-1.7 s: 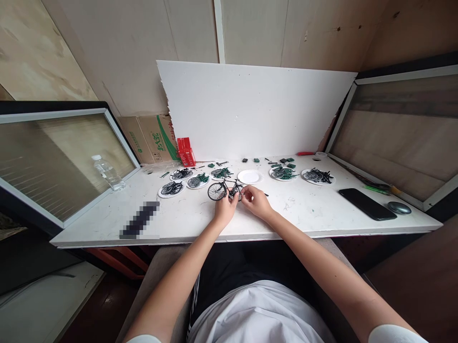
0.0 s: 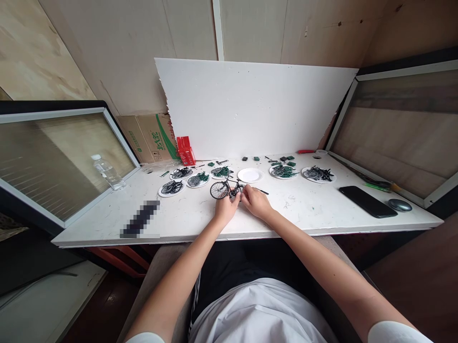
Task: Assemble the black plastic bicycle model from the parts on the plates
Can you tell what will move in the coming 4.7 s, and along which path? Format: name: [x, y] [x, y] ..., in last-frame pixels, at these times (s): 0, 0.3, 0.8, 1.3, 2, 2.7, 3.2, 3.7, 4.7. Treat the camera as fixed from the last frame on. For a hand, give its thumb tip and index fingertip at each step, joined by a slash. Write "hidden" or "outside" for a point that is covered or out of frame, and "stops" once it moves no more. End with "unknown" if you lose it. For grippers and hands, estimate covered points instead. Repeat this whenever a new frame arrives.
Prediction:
black plastic bicycle model: [228, 189] [228, 189] [228, 188] [227, 189] [224, 189] [225, 189] [224, 189] [218, 187] [223, 189]
left hand: [239, 193]/[237, 191] [240, 193]/[237, 191] [240, 193]/[237, 190] [240, 193]/[237, 190] [236, 189]/[231, 191] [236, 190]/[232, 190] [236, 188]/[231, 192] [228, 184]/[225, 187] [231, 185]/[229, 190]
right hand: [241, 194]/[244, 196] [242, 194]/[244, 197] [243, 194]/[246, 199] [245, 191]/[248, 198] [253, 194]/[247, 193] [253, 194]/[250, 191] [254, 194]/[250, 189] [248, 186]/[244, 186] [243, 190]/[239, 192]

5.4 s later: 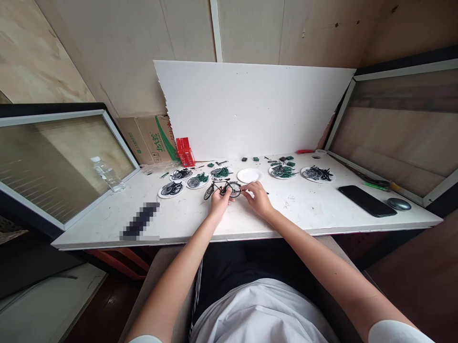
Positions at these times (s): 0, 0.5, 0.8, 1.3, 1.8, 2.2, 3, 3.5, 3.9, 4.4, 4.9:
right hand: [243, 191]/[239, 192] [245, 192]/[241, 193] [244, 192]/[242, 192] [242, 193]/[240, 193] [239, 197]/[237, 195] [238, 198]/[237, 196] [238, 199]/[236, 197] [258, 181]/[255, 180] [257, 193]/[250, 194] [257, 193]/[250, 194] [259, 193]/[255, 195]

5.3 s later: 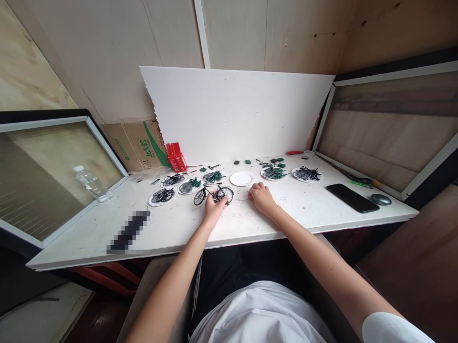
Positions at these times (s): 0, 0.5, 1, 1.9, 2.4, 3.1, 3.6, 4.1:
right hand: [251, 195]/[250, 198] [252, 195]/[250, 199] [242, 188]/[241, 194] [239, 192]/[241, 199] [239, 192]/[241, 198] [238, 194]/[241, 200] [235, 197]/[240, 203] [238, 193]/[241, 199]

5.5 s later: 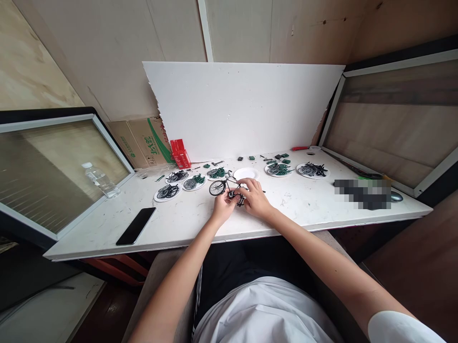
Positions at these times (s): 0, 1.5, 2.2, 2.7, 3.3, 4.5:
black plastic bicycle model: [228, 190] [225, 188] [224, 183] [224, 185] [220, 184] [220, 186]
small black screwdriver: [263, 191] [263, 191] [263, 191] [263, 191] hidden [250, 186]
left hand: [241, 196]/[237, 190] [235, 191]/[230, 187] [232, 189]/[229, 187] [234, 192]/[232, 188] [229, 187]/[226, 187] [227, 186]/[225, 188]
right hand: [247, 199]/[233, 193] [242, 186]/[243, 192] [239, 189]/[242, 195] [240, 189]/[243, 194] [243, 195]/[248, 198] [243, 185]/[245, 189]

